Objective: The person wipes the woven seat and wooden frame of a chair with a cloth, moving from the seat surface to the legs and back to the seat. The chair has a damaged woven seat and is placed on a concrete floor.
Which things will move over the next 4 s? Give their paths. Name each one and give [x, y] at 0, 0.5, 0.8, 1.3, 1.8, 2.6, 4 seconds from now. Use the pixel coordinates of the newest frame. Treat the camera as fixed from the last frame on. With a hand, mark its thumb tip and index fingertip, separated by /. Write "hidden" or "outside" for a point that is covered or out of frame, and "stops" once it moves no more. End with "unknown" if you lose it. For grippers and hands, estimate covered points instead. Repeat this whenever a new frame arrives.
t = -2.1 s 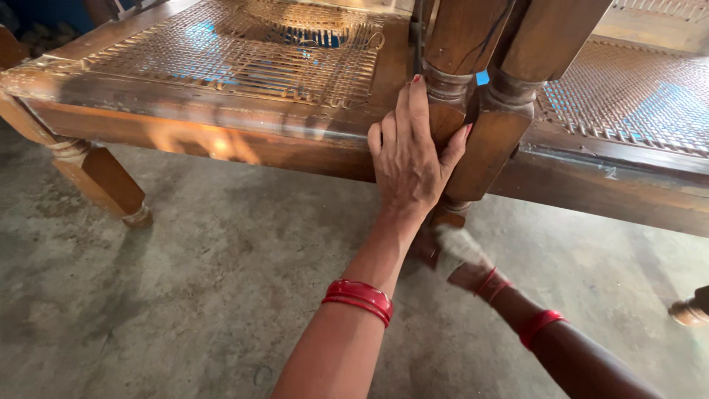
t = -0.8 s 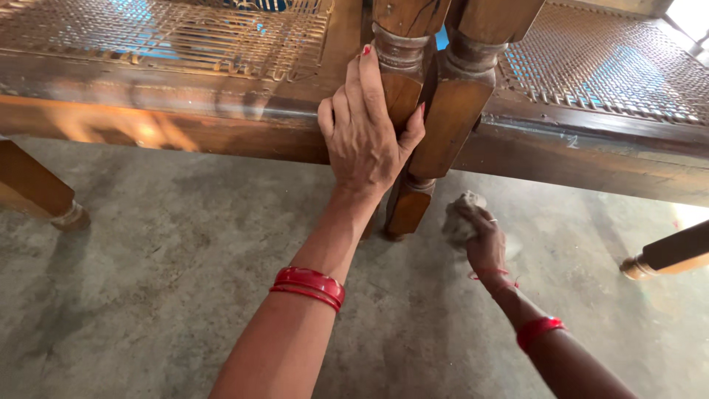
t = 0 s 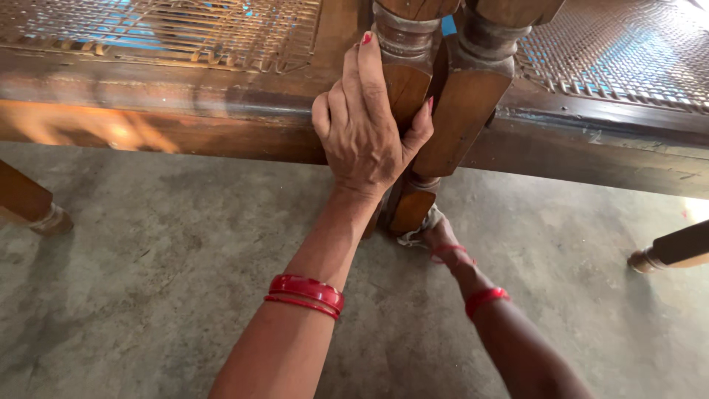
grey cleaning cloth: [423, 227] [414, 234] [415, 235] [420, 231] [432, 245] [375, 241] [374, 245]
left hand: [425, 96]/[364, 37] [428, 95]/[368, 39] [429, 97]/[371, 45] [431, 100]/[375, 45] [413, 166]/[364, 85] [391, 182]/[361, 111] [392, 181]/[359, 109]
right hand: [414, 221]/[414, 204] [397, 230]/[414, 209] [391, 231]/[411, 220] [390, 227]/[417, 219] [408, 250]/[421, 242] [344, 230]/[359, 219] [340, 228]/[366, 229]

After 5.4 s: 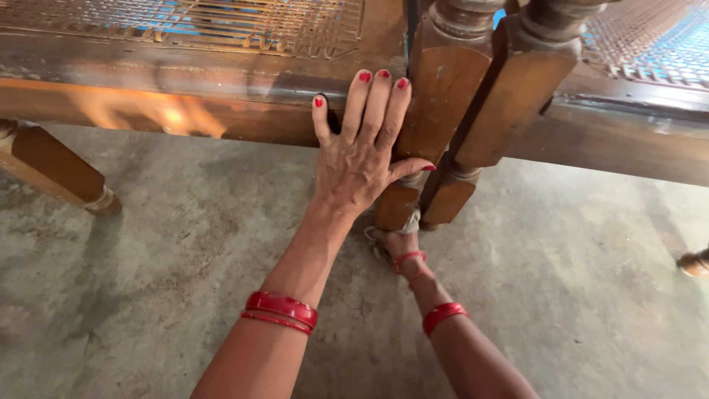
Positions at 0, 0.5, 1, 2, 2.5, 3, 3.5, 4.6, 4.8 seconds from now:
grey cleaning cloth: [403, 227] [424, 186] [425, 181] [467, 173] [460, 177] [478, 184] [454, 186] [444, 191] [453, 175]
left hand: [431, 166]/[402, 88] [430, 159]/[398, 79] [432, 153]/[396, 77] [438, 132]/[389, 80] [442, 130]/[387, 81] [350, 156]/[363, 155] [363, 154]/[378, 162] [424, 162]/[409, 137] [420, 167]/[411, 149]
right hand: [374, 226]/[388, 204] [403, 202]/[412, 177] [402, 184]/[424, 153] [435, 167]/[464, 160] [444, 177]/[444, 161] [456, 180]/[476, 171] [450, 189]/[458, 171] [447, 172]/[446, 155] [425, 175]/[460, 167]

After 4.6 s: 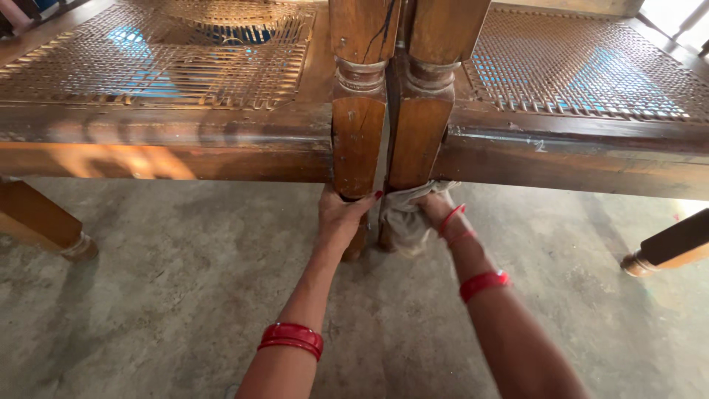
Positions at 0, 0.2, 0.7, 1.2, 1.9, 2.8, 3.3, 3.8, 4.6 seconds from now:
grey cleaning cloth: [408, 215] [414, 200] [411, 213] [412, 215] [476, 114] [441, 7] [459, 59] [460, 58] [531, 170]
left hand: [376, 191]/[363, 169] [376, 195]/[367, 180] [373, 198]/[367, 191] [372, 198]/[368, 190] [417, 126]/[383, 118] outside outside outside [395, 73]/[328, 14]
right hand: [408, 197]/[407, 182] [388, 201]/[420, 192] [402, 210]/[402, 203] [396, 234]/[398, 221] [507, 131]/[507, 106] [453, 26]/outside [427, 54]/outside [439, 58]/outside [536, 163]/[536, 124]

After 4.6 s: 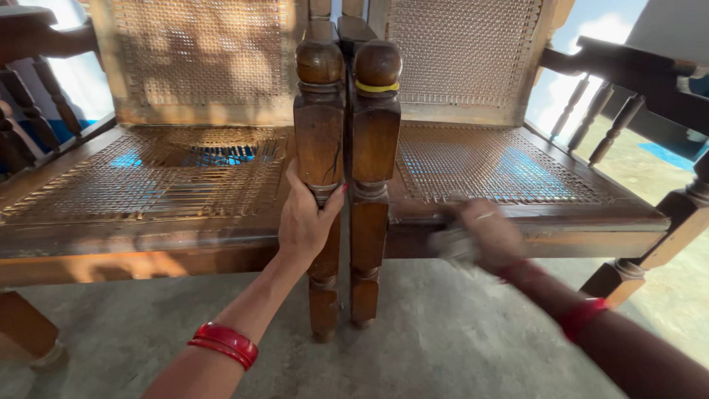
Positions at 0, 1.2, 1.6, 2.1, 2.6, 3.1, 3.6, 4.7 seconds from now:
grey cleaning cloth: [456, 243] [429, 221] [540, 238] [432, 236] [457, 228] [522, 249] [443, 235] [555, 240]
left hand: [343, 189]/[297, 156] [339, 190]/[301, 165] [337, 191]/[300, 166] [335, 189]/[300, 168] [338, 190]/[297, 169] [335, 191]/[296, 169] [333, 189]/[288, 167] [333, 188]/[288, 171]
right hand: [458, 237]/[453, 209] [425, 224]/[437, 203] [523, 238]/[523, 207] [442, 234]/[425, 212] [445, 228]/[434, 206] [502, 244]/[505, 208] [428, 243]/[411, 223] [539, 230]/[538, 200]

